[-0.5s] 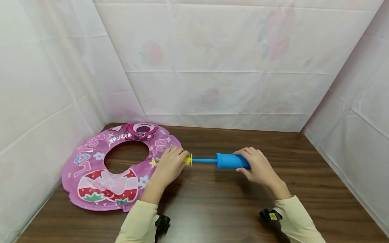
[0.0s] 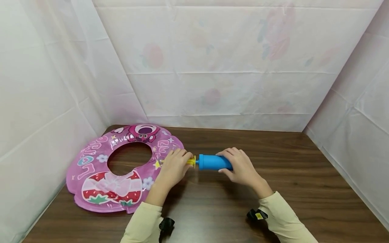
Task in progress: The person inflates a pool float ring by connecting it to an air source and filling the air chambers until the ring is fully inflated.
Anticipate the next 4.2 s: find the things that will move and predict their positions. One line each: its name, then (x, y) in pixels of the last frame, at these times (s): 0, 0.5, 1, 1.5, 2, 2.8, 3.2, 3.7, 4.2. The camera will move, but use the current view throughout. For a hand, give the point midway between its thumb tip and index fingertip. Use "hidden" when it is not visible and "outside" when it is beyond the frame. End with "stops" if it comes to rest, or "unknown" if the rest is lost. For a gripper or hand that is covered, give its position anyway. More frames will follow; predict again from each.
blue hand air pump with yellow nozzle: (209, 162) (209, 162) (209, 161) (227, 164) (239, 162) (211, 158) (205, 159) (206, 160) (221, 163)
right hand: (213, 164) (211, 163) (214, 162) (235, 166) (250, 163) (216, 159) (209, 159) (210, 160) (228, 164)

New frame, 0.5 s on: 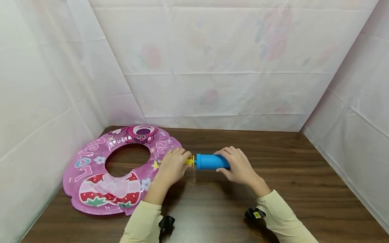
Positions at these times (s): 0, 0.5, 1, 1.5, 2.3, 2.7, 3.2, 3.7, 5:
blue hand air pump with yellow nozzle: (207, 162) (208, 162) (225, 164) (238, 162) (210, 159) (204, 159) (205, 160) (220, 163) (234, 163)
right hand: (210, 163) (212, 163) (234, 166) (249, 163) (215, 159) (208, 159) (209, 160) (226, 164) (244, 164)

